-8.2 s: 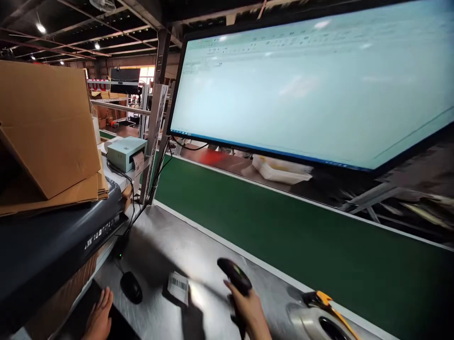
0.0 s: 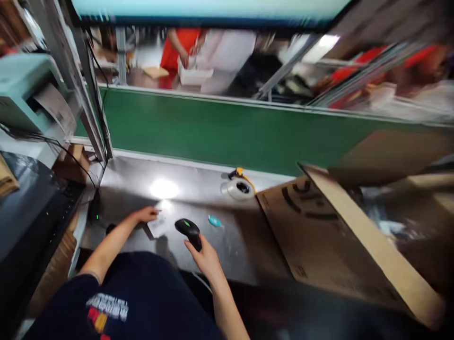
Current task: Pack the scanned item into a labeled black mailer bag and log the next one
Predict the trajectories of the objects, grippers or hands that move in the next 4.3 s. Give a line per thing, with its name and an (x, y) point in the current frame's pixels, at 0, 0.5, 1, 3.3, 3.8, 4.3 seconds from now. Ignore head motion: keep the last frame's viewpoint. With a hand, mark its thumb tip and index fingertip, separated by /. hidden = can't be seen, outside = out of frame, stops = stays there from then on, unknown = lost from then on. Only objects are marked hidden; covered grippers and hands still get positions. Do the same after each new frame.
black handheld barcode scanner: (190, 232) hidden hidden (202, 228) stops
black mailer bag: hidden hidden hidden (153, 167) (187, 190) (169, 192)

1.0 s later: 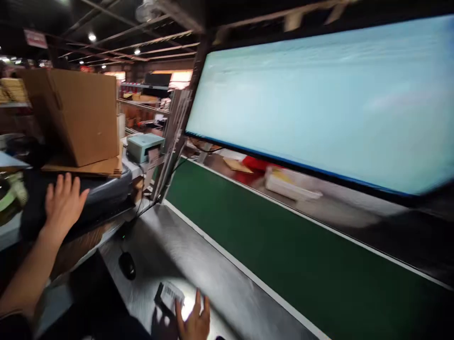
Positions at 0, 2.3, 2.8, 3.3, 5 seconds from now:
small packet with white barcode label: (170, 297) (170, 297) (170, 297) (170, 297) (180, 282)
black mailer bag: hidden (196, 205) (218, 267) (198, 262) (200, 270)
left hand: (85, 188)/(79, 176) (135, 252)/(130, 189) (262, 249)/(251, 247) unknown
right hand: (183, 303)/(191, 288) (207, 234)/(204, 237) (249, 260)/(241, 251) (206, 260)/(204, 265) (184, 284)/(188, 281)

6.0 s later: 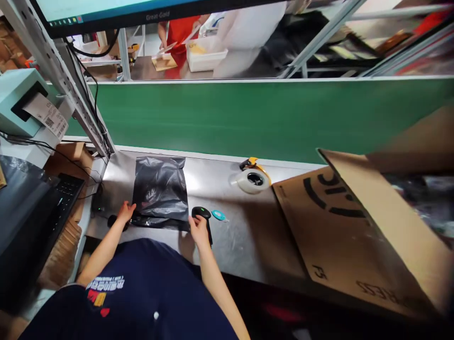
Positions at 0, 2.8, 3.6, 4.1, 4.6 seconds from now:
black mailer bag: (160, 192) (167, 197) (165, 221) (167, 222) (168, 212)
left hand: (134, 207)/(129, 204) (136, 231)/(143, 216) (129, 256)/(141, 246) (130, 240)/(135, 239) unknown

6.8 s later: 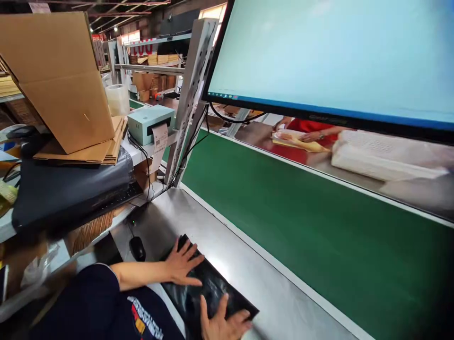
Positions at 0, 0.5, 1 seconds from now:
black mailer bag: (206, 291) (210, 300) (210, 300)
left hand: (202, 283)/(206, 254) (153, 126)/(156, 128) (165, 130)/(167, 133)

